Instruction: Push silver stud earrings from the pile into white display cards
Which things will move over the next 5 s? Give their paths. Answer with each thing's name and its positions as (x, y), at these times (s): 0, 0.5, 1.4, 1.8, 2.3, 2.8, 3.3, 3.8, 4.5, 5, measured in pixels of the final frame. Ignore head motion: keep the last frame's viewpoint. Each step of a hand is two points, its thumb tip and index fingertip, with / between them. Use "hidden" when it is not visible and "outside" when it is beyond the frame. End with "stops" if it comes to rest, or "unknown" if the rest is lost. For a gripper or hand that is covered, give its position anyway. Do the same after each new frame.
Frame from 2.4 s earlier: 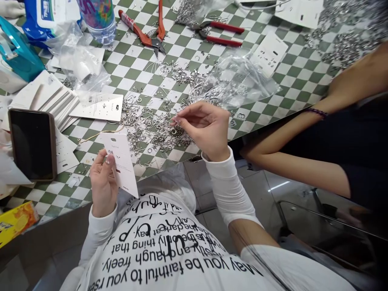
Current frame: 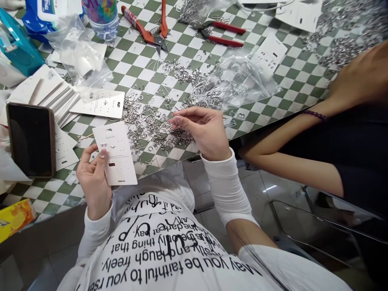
white earring display card: (115, 154) (117, 154) (117, 155) (116, 155) (116, 155) (116, 154) (117, 153) (118, 153) (120, 156) (132, 161)
silver stud earring: hidden hidden hidden hidden hidden hidden (178, 120) (180, 120) (146, 147) (134, 144)
left hand: (104, 148)/(100, 148) (105, 148)/(101, 147) (107, 149)/(102, 147) (106, 150)/(100, 147) (106, 149)/(101, 148) (107, 149)/(100, 148) (107, 148)/(100, 148) (108, 149)/(102, 149) (115, 153)/(104, 153) (127, 156)/(114, 153)
right hand: (172, 119)/(174, 115) (177, 112)/(174, 113) (180, 106)/(177, 108) (185, 96)/(179, 99) (182, 102)/(181, 101) (175, 118)/(177, 109) (181, 119)/(178, 118) (183, 120)/(183, 118) (148, 149)/(147, 147) (138, 144)/(135, 144)

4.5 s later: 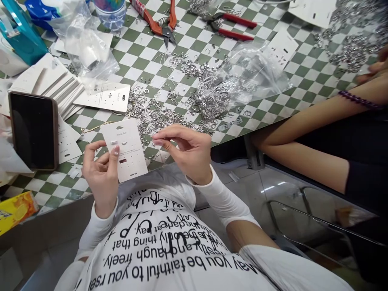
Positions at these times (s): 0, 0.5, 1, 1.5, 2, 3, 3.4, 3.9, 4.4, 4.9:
white earring display card: (125, 150) (137, 155) (134, 154) (160, 148) (119, 125) (110, 148) (73, 165) (75, 164) (111, 152) (115, 151)
silver stud earring: (152, 140) (139, 137) hidden hidden hidden hidden hidden hidden hidden hidden
small silver earring piece: hidden hidden hidden hidden hidden hidden hidden (145, 160) (127, 167) (119, 168)
left hand: (120, 146)/(108, 147) (132, 149)/(119, 146) (127, 148)/(114, 146) (77, 171)/(110, 132) (132, 146)/(126, 140) (113, 166)/(115, 164) (85, 176)/(93, 175) (88, 173)/(98, 180) (118, 170)/(118, 184) (119, 170)/(112, 193)
right hand: (154, 142)/(153, 140) (143, 137)/(141, 137) (149, 139)/(136, 134) (154, 135)/(148, 136) (141, 137)/(145, 119) (119, 169)/(119, 166) (149, 147)/(146, 144) (147, 160)/(148, 159) (131, 166)/(131, 166) (122, 167)/(123, 167)

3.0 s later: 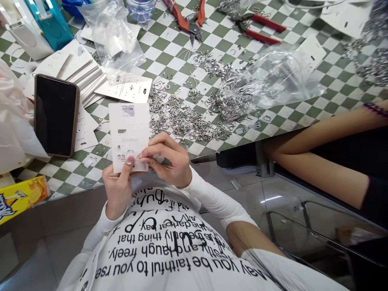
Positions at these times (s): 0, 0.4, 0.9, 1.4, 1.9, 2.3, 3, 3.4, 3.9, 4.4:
white earring display card: (130, 137) (92, 151) (94, 150) (129, 143) (132, 142) (132, 140) (133, 139) (132, 140) (132, 140) (128, 139)
small silver earring piece: hidden hidden (162, 154) (146, 158) (138, 158) stops
left hand: (131, 156)/(132, 154) (103, 163)/(109, 164) (106, 161)/(114, 170) (134, 161)/(133, 176) (135, 162)/(126, 184) (136, 161)/(136, 168) (135, 159)/(136, 163) (134, 159)/(134, 170) (134, 159)/(132, 174) (133, 157)/(134, 160)
right hand: (142, 159)/(141, 156) (170, 141)/(168, 137) (163, 154)/(166, 153) (150, 158)/(151, 158) (141, 158)/(142, 158) (140, 159)/(141, 160) (141, 158)/(142, 157) (138, 159)/(138, 158) (138, 159)/(137, 158) (137, 159)/(137, 153)

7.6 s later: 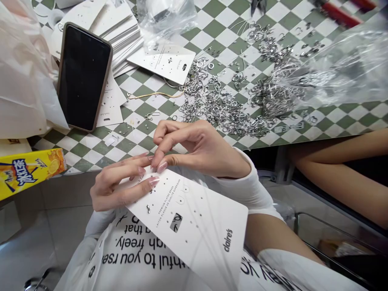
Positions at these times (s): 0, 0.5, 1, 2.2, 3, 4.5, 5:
white earring display card: (191, 226) (189, 221) (140, 141) (116, 138) (85, 150) (108, 138) (110, 137)
small silver earring piece: hidden hidden hidden hidden (135, 122) (129, 151) (128, 151)
left hand: (152, 192)/(148, 176) (143, 177)/(128, 171) (131, 158)/(127, 154) (138, 155)/(140, 149) (113, 163)/(112, 157) (129, 154)/(126, 152) (130, 154)/(128, 152)
right hand: (153, 171)/(153, 166) (164, 158)/(150, 172) (172, 145)/(167, 128) (176, 135)/(176, 131) (139, 121)/(137, 122) (131, 149)/(134, 148) (132, 148)/(133, 149)

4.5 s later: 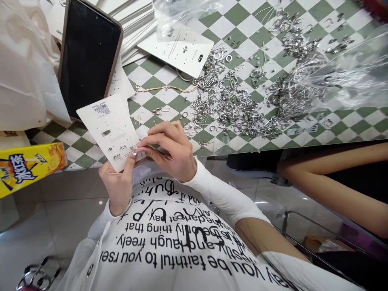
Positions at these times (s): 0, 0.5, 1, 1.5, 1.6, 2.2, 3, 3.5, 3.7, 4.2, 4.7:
white earring display card: (112, 133) (115, 132) (116, 133) (116, 132) (117, 131) (136, 131) (123, 91) (152, 71) (161, 74) (153, 75) (153, 77)
small silver earring piece: (136, 148) (135, 148) (134, 148) (133, 150) (134, 150) (148, 149) hidden hidden hidden hidden hidden
small silver earring piece: hidden hidden hidden hidden hidden hidden (181, 114) (201, 109) (188, 109) (173, 107) (172, 107)
left hand: (134, 152)/(131, 149) (135, 152)/(133, 149) (137, 152)/(134, 151) (136, 153)/(133, 148) (136, 154)/(134, 149) (152, 154)/(148, 146) (160, 124)/(158, 125) (167, 115)/(167, 107) (166, 115)/(165, 105) (162, 116)/(159, 110) (162, 115)/(158, 112)
right hand: (138, 146)/(141, 146) (139, 146)/(140, 147) (137, 144)/(139, 146) (138, 147)/(139, 148) (137, 147)/(139, 148) (158, 153)/(153, 147) (186, 111)/(184, 115) (202, 117)/(209, 114) (192, 120)/(198, 117) (182, 113)/(194, 132) (183, 112)/(190, 133)

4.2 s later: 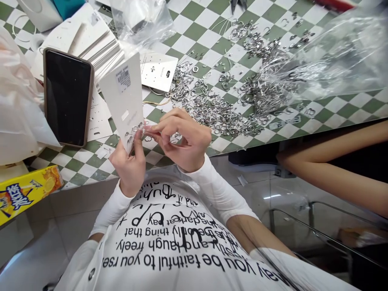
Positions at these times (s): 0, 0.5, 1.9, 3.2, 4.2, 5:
small silver earring piece: (144, 128) (143, 127) (142, 126) (141, 128) (139, 129) (136, 135)
left hand: (139, 134)/(137, 129) (139, 133)/(137, 129) (140, 134)/(139, 131) (142, 133)/(140, 147) (141, 133)/(140, 142) (144, 137)/(141, 147)
right hand: (152, 132)/(165, 147) (154, 130)/(162, 147) (150, 128)/(163, 148) (148, 131)/(171, 150) (143, 129)/(144, 130) (145, 134)/(140, 135)

